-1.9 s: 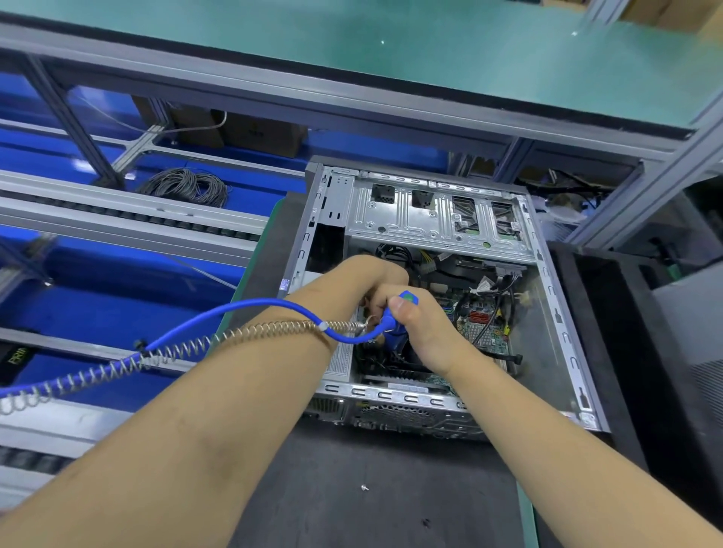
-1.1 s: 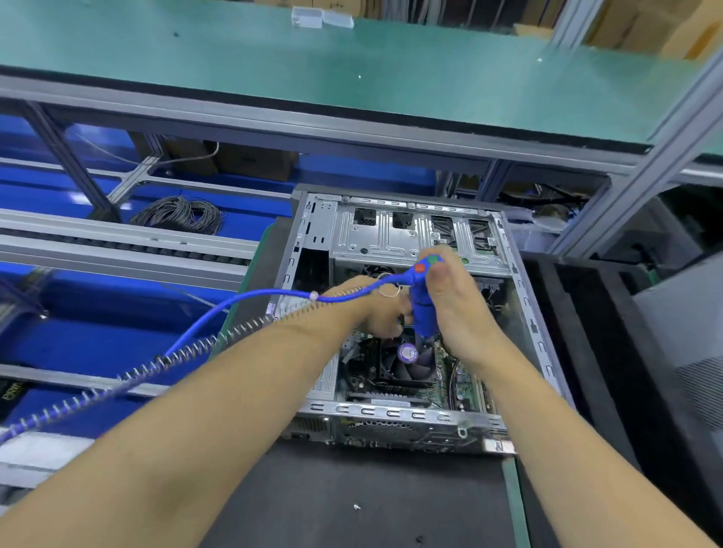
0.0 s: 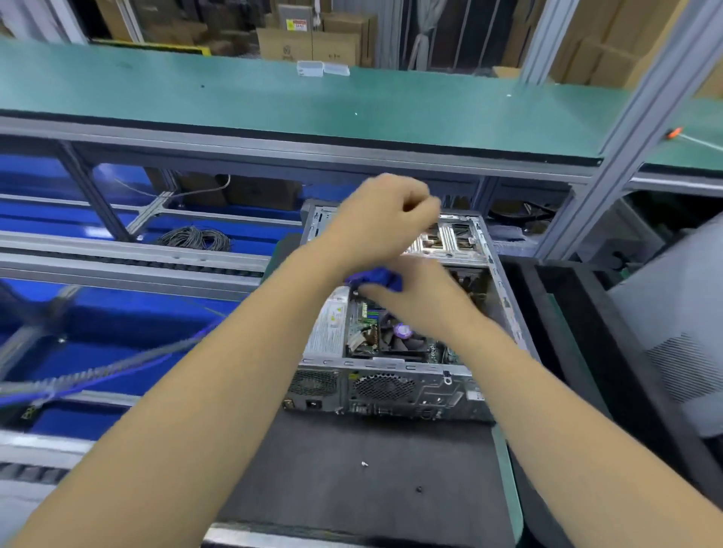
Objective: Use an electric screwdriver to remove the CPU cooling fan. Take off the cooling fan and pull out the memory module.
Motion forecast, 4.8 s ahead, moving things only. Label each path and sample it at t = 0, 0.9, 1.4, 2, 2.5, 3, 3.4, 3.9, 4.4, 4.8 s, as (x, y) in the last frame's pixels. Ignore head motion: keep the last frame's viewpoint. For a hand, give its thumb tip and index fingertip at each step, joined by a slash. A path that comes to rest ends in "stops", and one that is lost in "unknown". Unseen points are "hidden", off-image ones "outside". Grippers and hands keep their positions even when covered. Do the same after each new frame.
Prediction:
blue electric screwdriver: (376, 278) (297, 438) (324, 433) stops
CPU cooling fan with heatsink: (401, 333) (401, 333) (403, 331) (421, 293) (571, 257) (641, 429) (651, 435) (639, 475) hidden hidden
left hand: (428, 205)/(406, 230) (315, 303)/(319, 287) (372, 292)/(372, 287) (384, 275)/(379, 283) (600, 220)/(569, 202) (618, 353)/(623, 321) (627, 366)/(629, 342) (619, 384)/(622, 376) (459, 264)/(452, 273) (379, 354)/(380, 360)
right hand: (363, 289)/(368, 284) (323, 467)/(299, 430) (386, 344)/(392, 296) (411, 321)/(410, 258) (562, 292)/(593, 212) (668, 455)/(648, 391) (666, 459)/(642, 398) (680, 505)/(640, 451) (483, 278)/(473, 284) (416, 350)/(419, 344)

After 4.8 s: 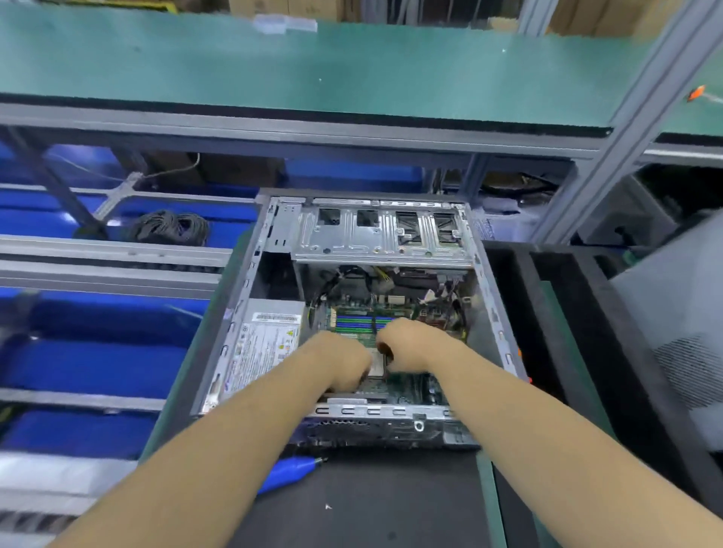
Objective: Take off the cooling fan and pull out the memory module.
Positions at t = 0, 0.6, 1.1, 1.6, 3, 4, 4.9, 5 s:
small square CPU chip: (376, 363) (376, 363) (376, 363) (376, 363) (406, 308) (485, 343) hidden hidden
left hand: (348, 373)/(350, 378) (362, 383)/(359, 358) (366, 377)/(361, 354) (367, 374)/(364, 353) (405, 334)/(405, 311) (451, 286)/(458, 283) (345, 322)/(352, 311) (333, 315)/(341, 300)
right hand: (392, 365)/(395, 357) (388, 392)/(393, 377) (390, 329)/(392, 339) (388, 339)/(384, 337) (409, 288)/(395, 304) (499, 352)/(489, 340) (407, 317)/(400, 319) (415, 318)/(403, 315)

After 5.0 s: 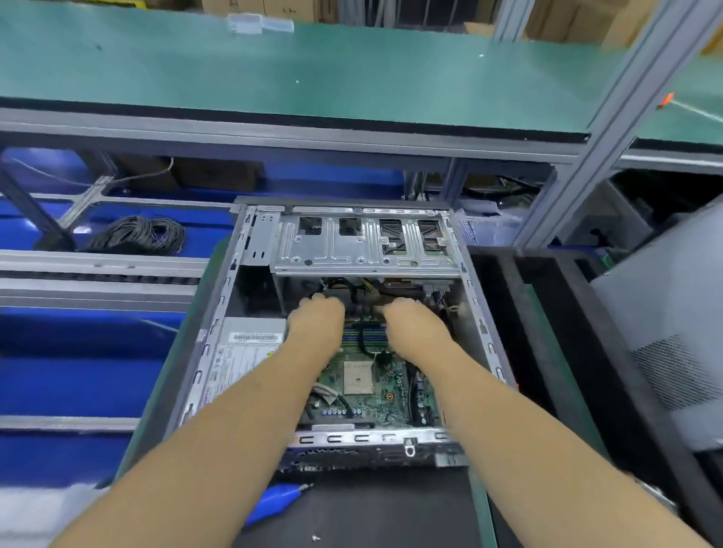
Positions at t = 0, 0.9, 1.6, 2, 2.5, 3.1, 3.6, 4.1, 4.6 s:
green memory module: (365, 328) (365, 328) (365, 328) (365, 328) (365, 328) (365, 328) (368, 325) (379, 336) (363, 353)
left hand: (316, 329)/(324, 312) (315, 318)/(308, 331) (317, 319)/(308, 331) (311, 322)/(306, 342) (312, 318)/(310, 334) (308, 312)/(314, 313) (334, 315)/(346, 312) (347, 321)/(348, 322) (344, 340)/(348, 338)
right hand: (402, 329)/(388, 326) (409, 326)/(407, 328) (409, 327)/(411, 326) (412, 331)/(411, 327) (413, 331)/(410, 324) (414, 333)/(408, 323) (407, 325)/(394, 324) (407, 333)/(404, 339) (372, 374)/(401, 360)

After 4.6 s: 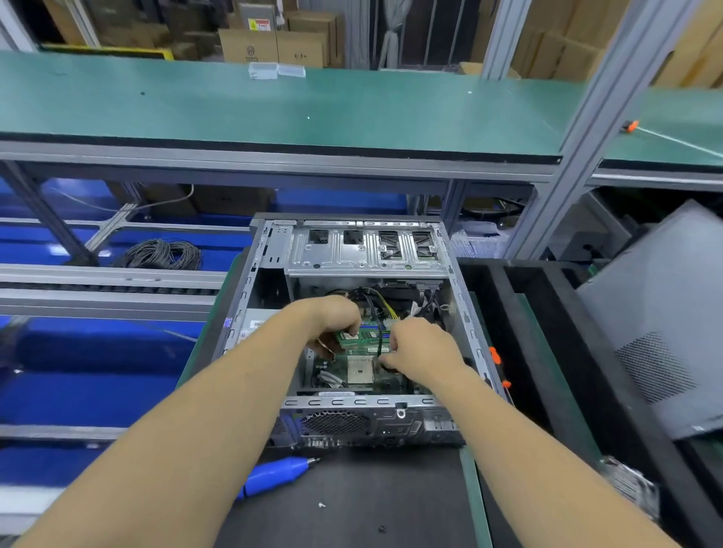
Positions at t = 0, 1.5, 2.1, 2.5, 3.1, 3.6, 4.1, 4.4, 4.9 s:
green memory module: (364, 342) (477, 416) hidden hidden hidden hidden hidden hidden hidden
left hand: (347, 331)/(350, 330) (454, 296)/(445, 291) (454, 296)/(445, 292) (374, 295)/(375, 286) (333, 300)/(332, 310) (337, 303)/(335, 310) (336, 303)/(333, 311) (335, 304)/(332, 312) (334, 306)/(328, 314)
right hand: (372, 361)/(398, 350) (474, 389)/(479, 389) (471, 367)/(465, 362) (467, 269)/(459, 262) (422, 356)/(411, 355) (370, 364)/(375, 373) (371, 360)/(383, 368) (428, 362)/(422, 365) (437, 381)/(437, 384)

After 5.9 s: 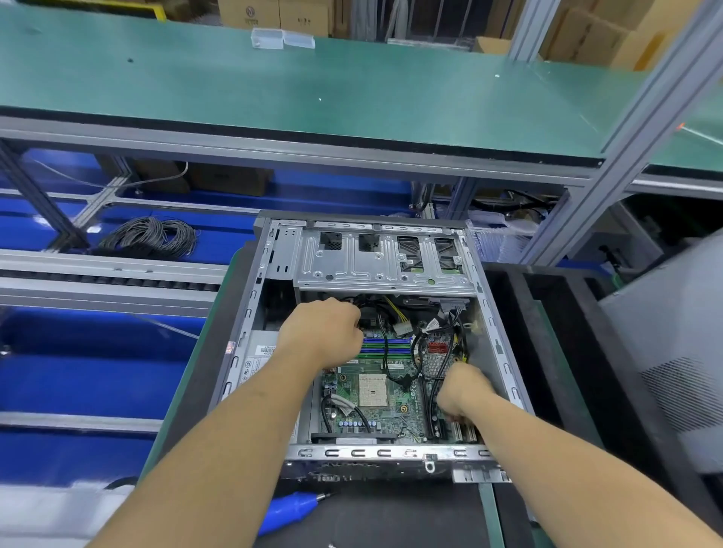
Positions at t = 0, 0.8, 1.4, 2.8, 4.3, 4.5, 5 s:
right hand: (451, 407)/(457, 409) (449, 400)/(450, 403) (452, 398)/(449, 400) (334, 422)/(315, 415) (392, 444)/(410, 441) (395, 450)/(410, 450) (391, 446)/(392, 442)

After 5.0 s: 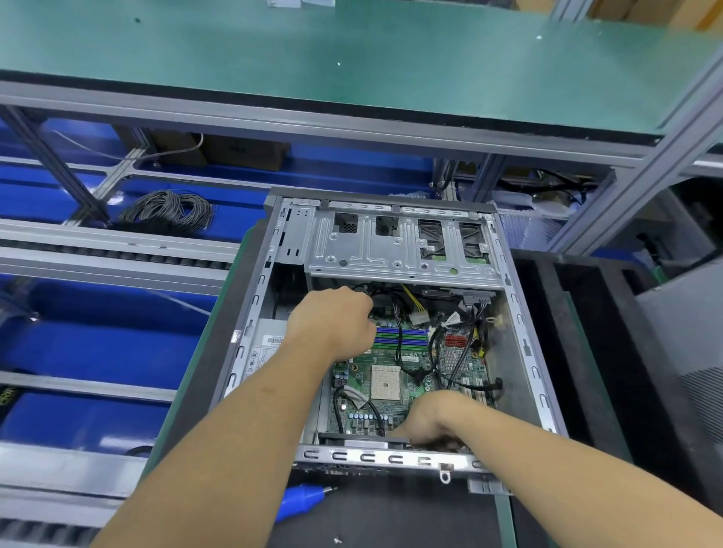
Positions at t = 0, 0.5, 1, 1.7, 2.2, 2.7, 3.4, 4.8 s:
left hand: (362, 315)/(351, 324) (361, 315)/(351, 324) (361, 316)/(353, 324) (364, 315)/(354, 324) (362, 315)/(353, 325) (360, 315)/(352, 325) (361, 316)/(352, 326) (344, 340)/(354, 322)
right hand: (403, 442)/(403, 436) (399, 415)/(427, 430) (470, 380)/(458, 377) (479, 373)/(470, 364) (474, 384)/(466, 379) (469, 378)/(468, 375) (473, 379)/(467, 375) (475, 378)/(464, 370)

